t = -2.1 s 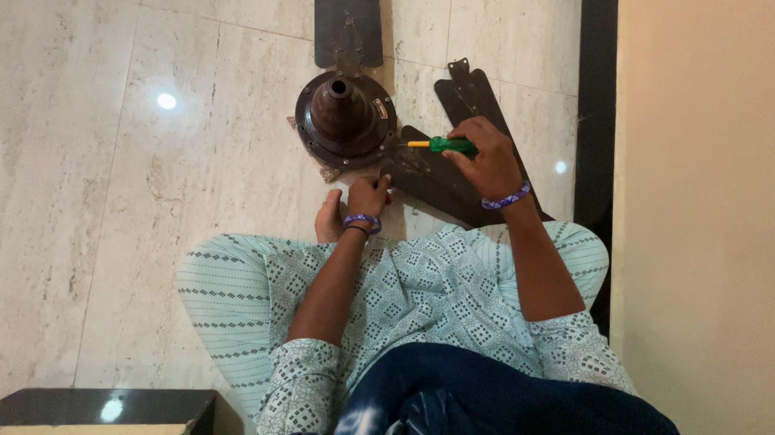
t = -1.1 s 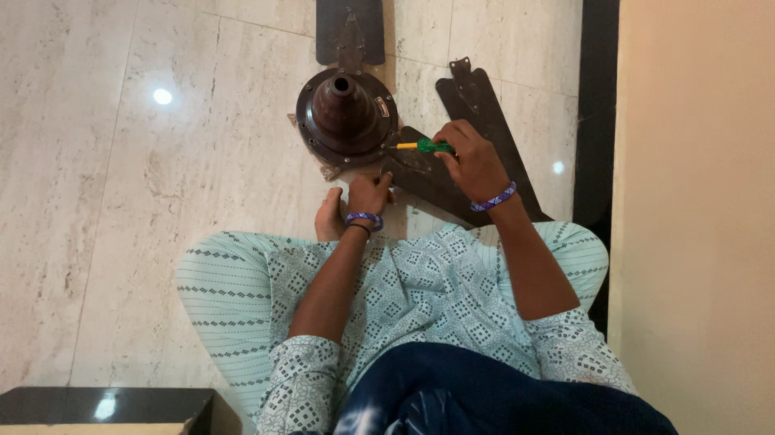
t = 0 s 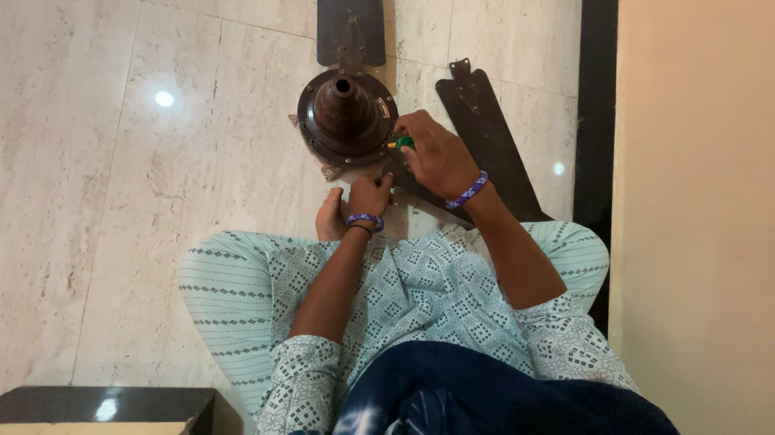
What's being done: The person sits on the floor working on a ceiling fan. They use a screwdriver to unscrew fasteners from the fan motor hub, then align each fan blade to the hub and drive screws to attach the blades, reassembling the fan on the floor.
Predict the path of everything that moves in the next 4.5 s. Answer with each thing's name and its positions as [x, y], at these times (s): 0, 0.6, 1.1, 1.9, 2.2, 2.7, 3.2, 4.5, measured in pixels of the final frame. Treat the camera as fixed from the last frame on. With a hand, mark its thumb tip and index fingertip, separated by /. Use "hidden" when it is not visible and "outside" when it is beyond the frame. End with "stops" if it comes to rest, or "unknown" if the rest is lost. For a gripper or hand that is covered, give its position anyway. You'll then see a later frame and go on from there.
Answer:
right hand: [402, 150]/[401, 125] [396, 145]/[400, 122] [399, 139]/[410, 124] [403, 128]/[418, 121] [407, 144]/[409, 121] [406, 146]/[408, 121] [414, 142]/[415, 116] [405, 153]/[406, 141]

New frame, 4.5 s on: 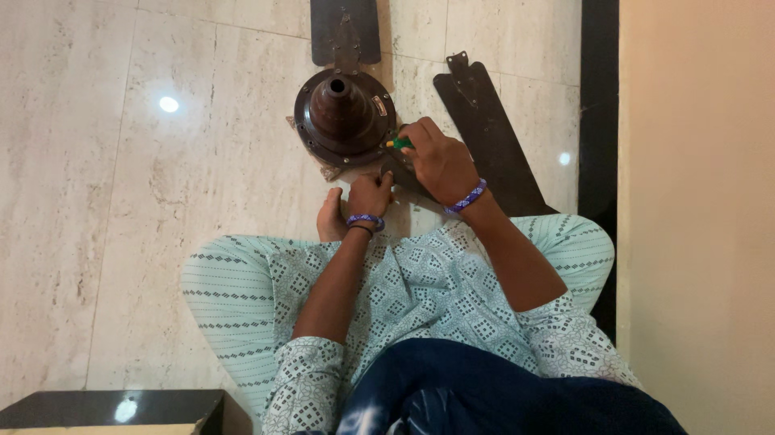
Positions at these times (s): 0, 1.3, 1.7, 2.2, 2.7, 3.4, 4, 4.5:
green and yellow screwdriver: [398, 144] [404, 137] [401, 138] [403, 135] [395, 143] [405, 139] [423, 125] [375, 137]
left hand: [391, 172]/[388, 189] [391, 173]/[387, 190] [390, 173]/[386, 188] [391, 171]/[387, 188] [392, 172]/[386, 187] [392, 173]/[387, 188] [392, 171]/[387, 187] [385, 161]/[379, 161]
right hand: [404, 150]/[405, 137] [406, 129]/[417, 119] [404, 144]/[411, 125] [395, 130]/[417, 123] [392, 151]/[394, 135] [403, 132]/[418, 128] [436, 113]/[446, 115] [406, 136]/[407, 129]

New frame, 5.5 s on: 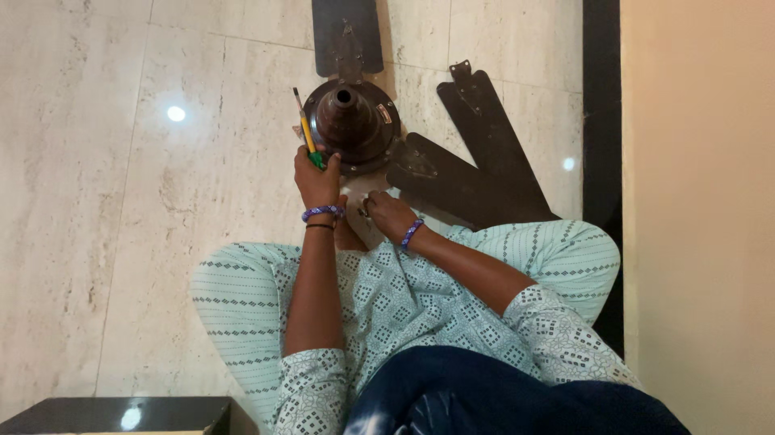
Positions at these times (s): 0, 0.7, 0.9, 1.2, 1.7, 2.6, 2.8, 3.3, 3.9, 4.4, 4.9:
right hand: [371, 211]/[368, 204] [369, 209]/[371, 201] [381, 182]/[383, 174] [398, 142]/[397, 133] [395, 140]/[393, 134] [393, 138]/[395, 135] stops

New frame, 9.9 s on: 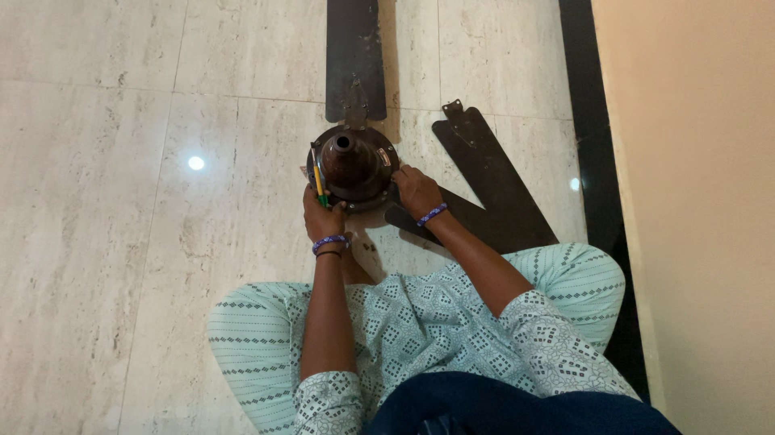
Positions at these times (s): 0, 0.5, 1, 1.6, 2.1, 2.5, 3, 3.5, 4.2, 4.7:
left hand: [344, 204]/[321, 188] [343, 204]/[318, 185] [343, 206]/[318, 185] [344, 205]/[317, 186] [344, 204]/[323, 192] [349, 204]/[325, 194] [337, 192]/[308, 182] [328, 181]/[312, 180] [335, 187]/[318, 194] [337, 189]/[320, 195]
right hand: [398, 180]/[395, 178] [396, 185]/[396, 180] [396, 183]/[394, 180] [396, 183]/[395, 181] [392, 180]/[393, 178] [395, 175]/[394, 173] [409, 187]/[409, 177] [398, 227]/[399, 192] [405, 212]/[398, 179] [409, 201]/[401, 176]

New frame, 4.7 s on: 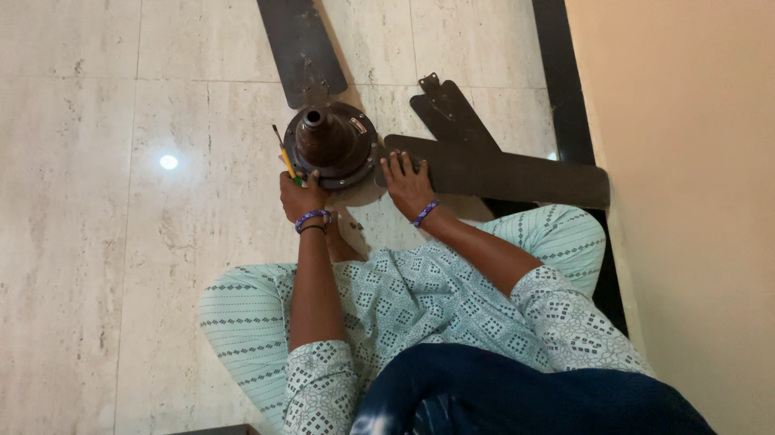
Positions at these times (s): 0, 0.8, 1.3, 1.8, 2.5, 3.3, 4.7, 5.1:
green and yellow screwdriver: [287, 161] [303, 162] [316, 170] [312, 174] [315, 189] [320, 176] [320, 173] [323, 170]
brown ceiling fan motor with blades: [331, 145] [344, 148] [339, 150] [331, 154] [330, 162] [333, 148] stops
dark brown fan blade: [463, 130] [463, 130] [463, 130] [465, 166] [462, 165] [453, 177] [460, 190] [460, 190]
left hand: [317, 172]/[300, 180] [320, 183]/[300, 162] [328, 191]/[314, 189] [322, 199]/[304, 179] [329, 210]/[323, 209] [338, 193]/[330, 193] [333, 189]/[330, 189] [335, 184]/[333, 183]
right hand: [392, 179]/[382, 154] [412, 152]/[412, 121] [445, 157]/[437, 148] [462, 179]/[480, 138] [446, 193]/[472, 134] [458, 208]/[453, 143] [379, 233]/[369, 219] [349, 241]/[343, 234]

